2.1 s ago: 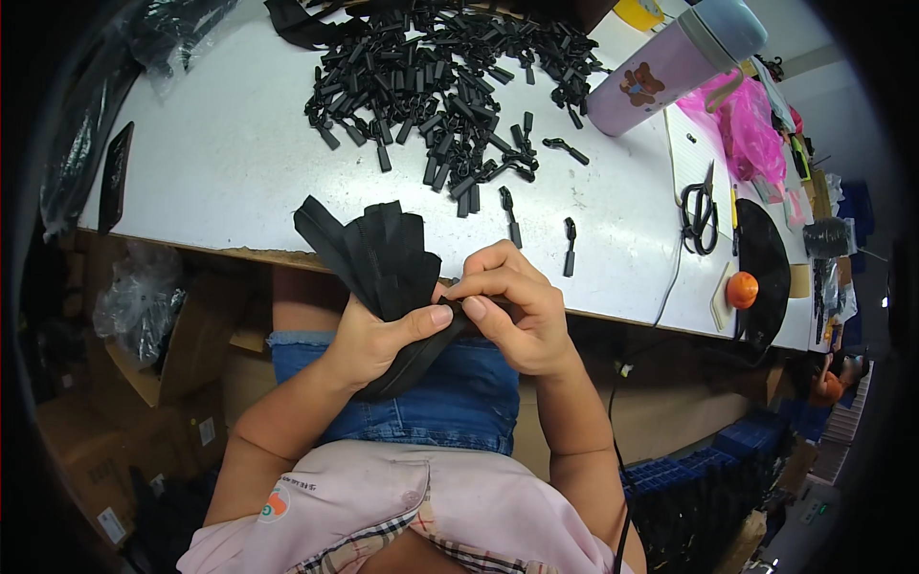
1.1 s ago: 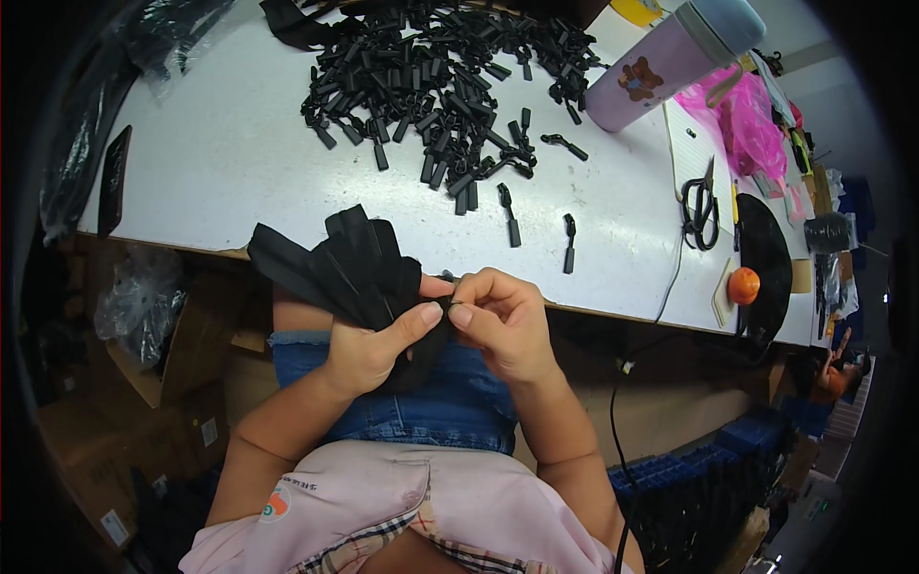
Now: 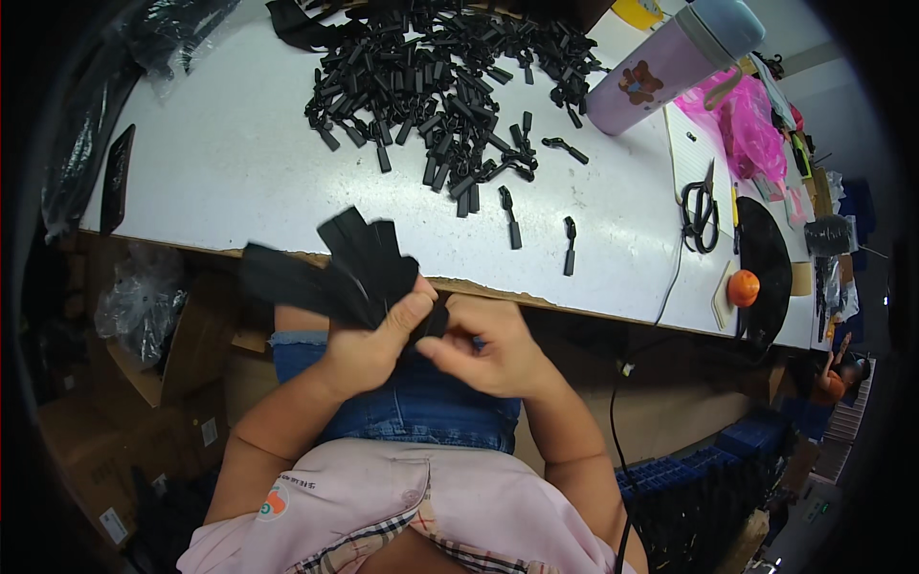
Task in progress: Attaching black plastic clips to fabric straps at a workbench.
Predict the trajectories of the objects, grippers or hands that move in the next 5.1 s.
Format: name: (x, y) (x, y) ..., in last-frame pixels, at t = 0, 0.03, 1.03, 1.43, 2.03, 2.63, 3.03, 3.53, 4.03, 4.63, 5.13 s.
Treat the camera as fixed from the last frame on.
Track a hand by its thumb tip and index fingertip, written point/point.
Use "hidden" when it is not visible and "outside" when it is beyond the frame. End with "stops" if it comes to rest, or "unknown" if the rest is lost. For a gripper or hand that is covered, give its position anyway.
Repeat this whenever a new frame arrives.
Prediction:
bundle of black fabric straps: (362, 284) (360, 279) (366, 320) (387, 281) (380, 290) (369, 297) (363, 287) (367, 293) (367, 292) (368, 304) (358, 302)
black plastic zipper clip: (569, 245) (569, 245) (569, 245) (564, 235) (465, 284) (449, 277) (451, 310) (455, 297) (454, 295) (449, 297) hidden
left hand: (422, 299)/(429, 295) (420, 298)/(425, 294) (432, 325)/(436, 311) (440, 307)/(442, 299) (450, 321)/(449, 304) (436, 307)/(435, 284) (436, 318)/(439, 296) (439, 317)/(440, 297) (435, 316)/(443, 293) (437, 323)/(443, 302) (423, 308)/(425, 308)
right hand: (438, 340)/(443, 326) (434, 349)/(439, 332) (465, 297)/(469, 287) (560, 230)/(572, 232) (480, 312)/(475, 301) (452, 316)/(457, 300) (459, 320)/(461, 318) (455, 317)/(457, 311) (452, 314)/(456, 311) (456, 324)/(453, 324) (433, 348)/(440, 337)

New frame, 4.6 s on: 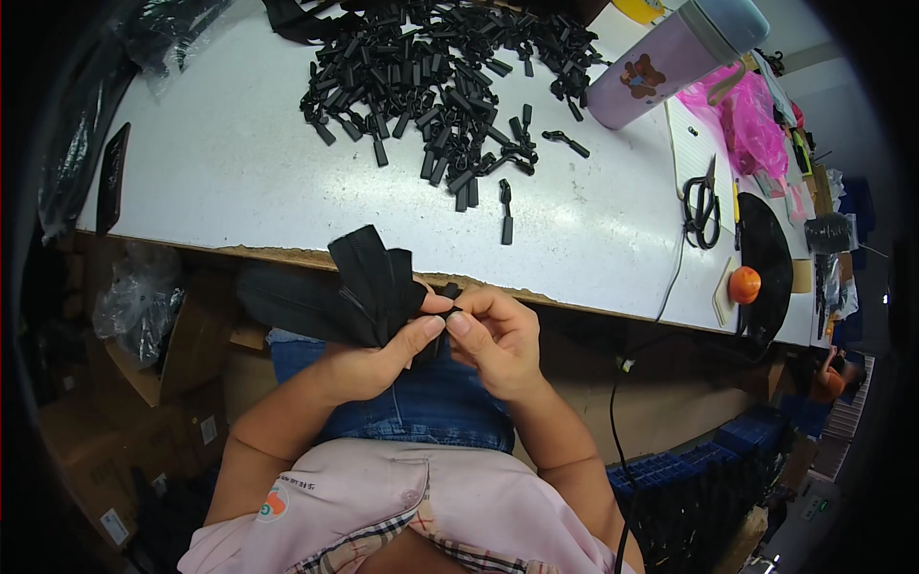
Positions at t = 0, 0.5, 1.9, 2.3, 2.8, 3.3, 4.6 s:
bundle of black fabric straps: (366, 301) (356, 299) (374, 271) (372, 271) (378, 273) (362, 278) (369, 290)
black plastic zipper clip: (505, 211) (505, 211) (517, 216) (540, 192) (447, 259) (443, 256) (445, 276)
left hand: (437, 320)/(443, 300) (423, 306)/(425, 305) (423, 291)/(431, 290) (431, 293)/(430, 281) (445, 296)/(447, 287) (440, 301)/(438, 285) (439, 314)/(446, 290)
right hand: (457, 322)/(453, 322) (434, 346)/(440, 335) (521, 234)/(530, 211) (513, 222)/(526, 220) (471, 293)/(474, 285) (462, 296)/(465, 286) (456, 314)/(448, 314)

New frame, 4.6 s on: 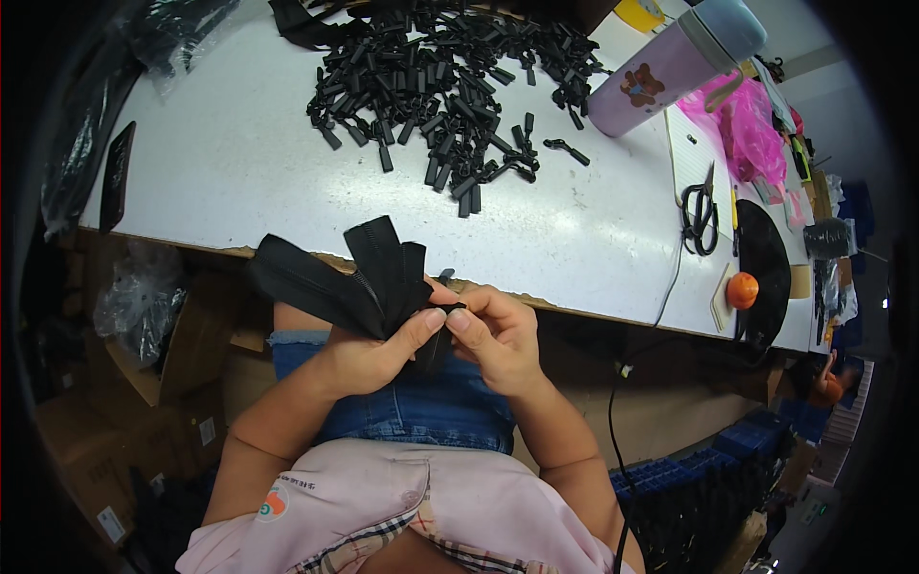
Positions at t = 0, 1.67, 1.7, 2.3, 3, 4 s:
bundle of black fabric straps: (370, 293) (368, 288) (371, 289) (363, 304) (338, 366) (378, 278)
black plastic zipper clip: (528, 133) (528, 133) (528, 133) (528, 133) (528, 133) (537, 173)
black plastic zipper clip: (520, 142) (520, 142) (520, 142) (520, 142) (520, 142) (522, 183)
left hand: (439, 317)/(446, 294) (428, 309)/(431, 305) (428, 309)/(431, 303) (432, 328)/(432, 308) (415, 327)/(416, 311) (427, 302)/(436, 298)
right hand: (456, 318)/(448, 317) (436, 343)/(441, 322) (437, 337)/(444, 314) (452, 319)/(455, 313) (427, 307)/(423, 310) (520, 225)/(526, 219)

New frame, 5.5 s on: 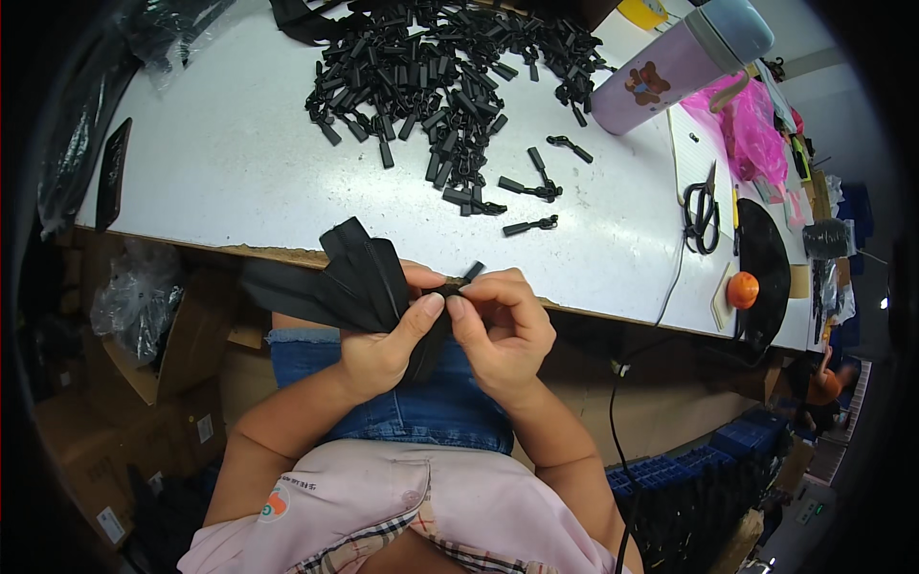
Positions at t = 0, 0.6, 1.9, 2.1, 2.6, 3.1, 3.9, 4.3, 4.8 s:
bundle of black fabric straps: (359, 291) (366, 285) (359, 273) (393, 293) (368, 340) (400, 284) (376, 292) (370, 291) (366, 292)
black plastic zipper clip: (465, 278) (438, 275) hidden hidden hidden hidden hidden hidden hidden
black plastic zipper clip: (530, 225) (530, 225) (530, 225) (530, 225) (530, 225) (511, 225) (445, 268) stops
left hand: (436, 303)/(436, 279) (439, 312)/(446, 292) (413, 292)/(420, 290) (439, 317)/(443, 299) (447, 333)/(450, 322) (448, 306)/(454, 302) (448, 308)/(448, 296) (443, 303)/(444, 292) (435, 298)/(435, 278)
right hand: (458, 303)/(464, 290) (460, 317)/(461, 313) (423, 344)/(433, 326) (449, 302)/(457, 277) (457, 318)/(455, 318) (550, 246)/(551, 230) (468, 299)/(475, 290) (465, 302)/(466, 289) (458, 302)/(466, 288)

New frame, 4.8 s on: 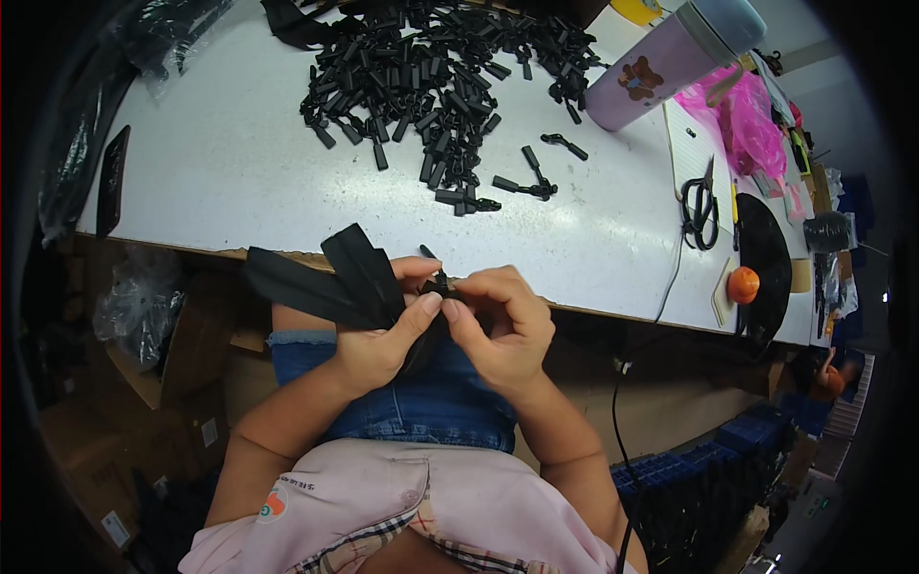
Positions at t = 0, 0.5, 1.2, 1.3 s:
right hand: (454, 302)/(461, 288) (454, 310)/(456, 301) (449, 309)/(453, 306) (447, 310)/(450, 309)

